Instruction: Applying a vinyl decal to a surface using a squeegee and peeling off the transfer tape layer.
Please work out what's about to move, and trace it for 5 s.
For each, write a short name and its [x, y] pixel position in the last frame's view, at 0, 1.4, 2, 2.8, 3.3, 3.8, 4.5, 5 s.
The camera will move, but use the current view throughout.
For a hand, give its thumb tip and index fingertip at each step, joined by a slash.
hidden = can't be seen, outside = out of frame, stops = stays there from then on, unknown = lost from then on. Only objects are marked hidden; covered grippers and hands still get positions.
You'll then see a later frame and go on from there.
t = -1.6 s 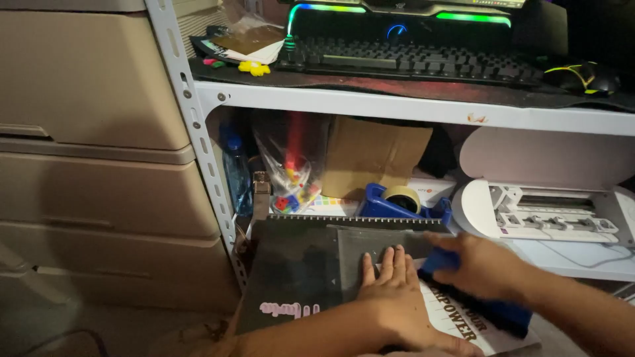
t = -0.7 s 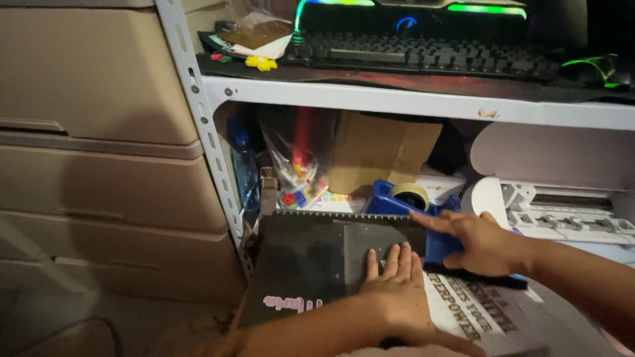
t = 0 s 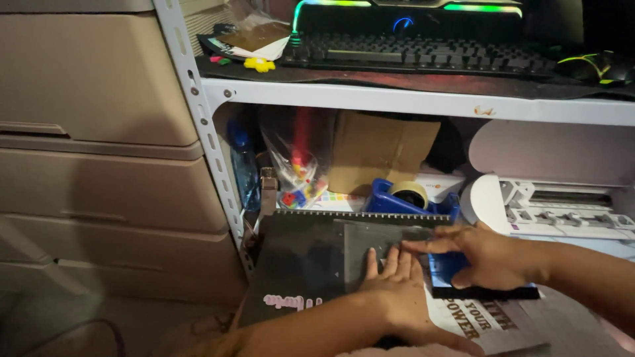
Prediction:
blue squeegee with black felt edge: [480, 273] [498, 295] [480, 297] [489, 270] [444, 272] [438, 262] [451, 283] [447, 313]
left hand: [478, 351]/[416, 253] [477, 354]/[423, 252] [462, 354]/[415, 256] [461, 326]/[404, 251] [452, 332]/[392, 249] [454, 335]/[394, 253] [440, 338]/[396, 252] [437, 342]/[394, 251]
right hand: [458, 284]/[403, 242] [458, 274]/[458, 234] [436, 271]/[444, 234] [478, 264]/[463, 220] [459, 320]/[451, 270] [464, 278]/[448, 265] [483, 292]/[446, 284] [446, 333]/[447, 307]

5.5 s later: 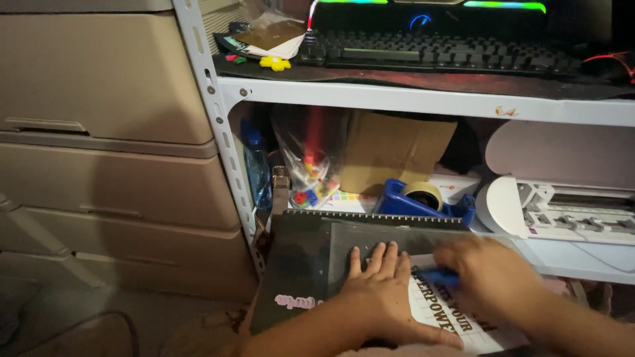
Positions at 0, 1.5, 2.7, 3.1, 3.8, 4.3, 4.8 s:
blue squeegee with black felt edge: [444, 277] [456, 329] [402, 252] stops
left hand: [459, 343]/[404, 252] [435, 348]/[403, 237] [363, 64]/outside [360, 63]/[338, 5] stops
right hand: [459, 285]/[436, 263] [435, 349]/[444, 306] [367, 39]/[385, 21] [357, 42]/[373, 22] [361, 46]/[374, 19] [383, 35]/[397, 34] [370, 36]/[400, 7]

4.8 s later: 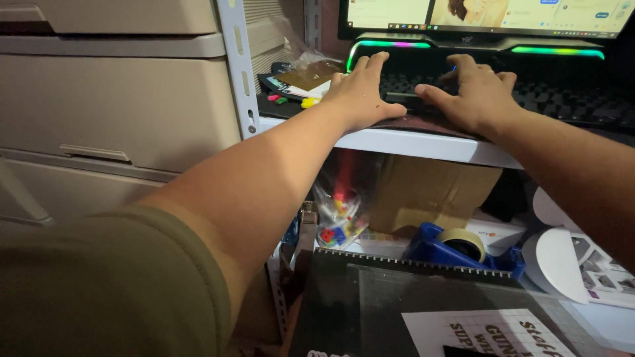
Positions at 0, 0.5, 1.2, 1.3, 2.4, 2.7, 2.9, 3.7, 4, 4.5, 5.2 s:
left hand: [405, 110]/[387, 55] [404, 110]/[386, 57] [414, 109]/[389, 63] [417, 107]/[388, 64] [423, 105]/[400, 49] [424, 107]/[413, 79] [426, 107]/[414, 89] [422, 88]/[381, 70] [420, 90]/[392, 70] [421, 89]/[385, 60] [419, 87]/[384, 73]
right hand: [418, 88]/[447, 60] [424, 94]/[434, 85] [443, 86]/[469, 79] [444, 85]/[471, 76] [437, 92]/[444, 87] [426, 98]/[429, 96] [427, 95]/[429, 93] [438, 90]/[457, 72] [424, 88]/[436, 65] [443, 77]/[443, 70] [439, 62]/[419, 68]

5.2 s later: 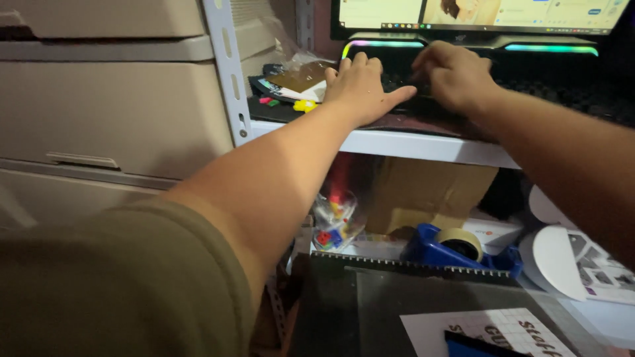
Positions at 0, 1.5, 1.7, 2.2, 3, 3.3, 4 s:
left hand: [414, 88]/[378, 74] [409, 85]/[377, 59] [410, 85]/[377, 56] [407, 83]/[378, 57] [388, 74]/[374, 49] [383, 76]/[373, 55] [383, 65]/[381, 51]
right hand: [434, 62]/[413, 68] [434, 89]/[441, 91] [435, 89]/[442, 92] [411, 70]/[401, 75] [430, 80]/[425, 76] [432, 81]/[432, 73] [507, 82]/[506, 76]

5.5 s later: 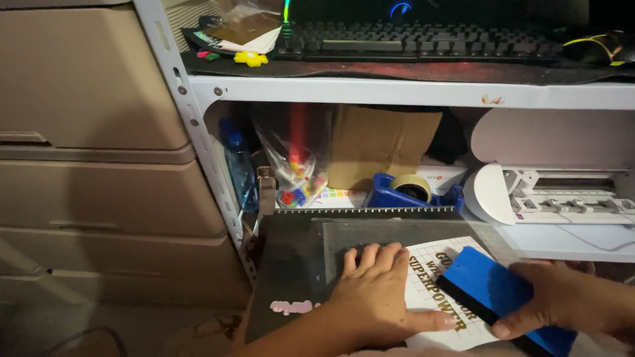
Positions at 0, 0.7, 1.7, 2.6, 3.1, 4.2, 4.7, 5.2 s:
blue squeegee with black felt edge: [501, 299] [450, 224] [441, 231] [442, 239] [456, 253] [469, 290] [469, 260] [467, 284]
left hand: [456, 319]/[405, 251] [454, 325]/[396, 242] [456, 330]/[395, 247] [456, 333]/[392, 248] [458, 343]/[392, 249] [452, 349]/[393, 249] [453, 337]/[396, 244] [449, 343]/[399, 254]
right hand: [491, 334]/[501, 284] [422, 242]/[415, 202] [417, 249]/[387, 207] [421, 258]/[388, 212] [437, 276]/[396, 230] [464, 322]/[403, 274] [446, 283]/[412, 229] [464, 314]/[398, 270]

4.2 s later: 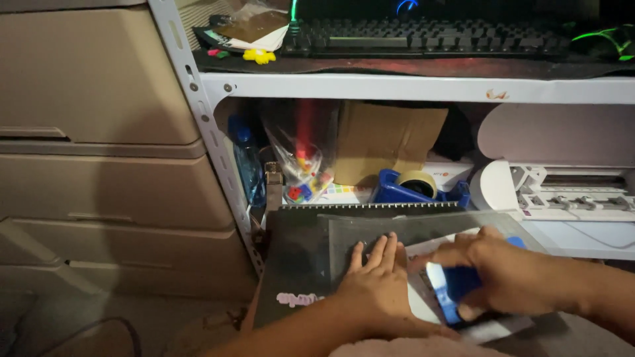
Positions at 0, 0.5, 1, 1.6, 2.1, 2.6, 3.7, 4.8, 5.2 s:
blue squeegee with black felt edge: [472, 283] [474, 254] [470, 277] [468, 240] [488, 277] [483, 275] [492, 254] [492, 244] [518, 265]
left hand: [453, 337]/[398, 242] [454, 326]/[401, 237] [450, 332]/[403, 247] [451, 333]/[417, 247] [451, 337]/[419, 250] [447, 336]/[418, 250] [462, 342]/[419, 249] [470, 351]/[422, 249] [469, 355]/[421, 250]
right hand: [467, 315]/[407, 267] [450, 277]/[417, 223] [467, 307]/[402, 262] [455, 257]/[411, 216] [486, 299]/[424, 256] [477, 297]/[418, 252] [455, 256]/[439, 202] [471, 257]/[433, 217] [486, 261]/[463, 213]

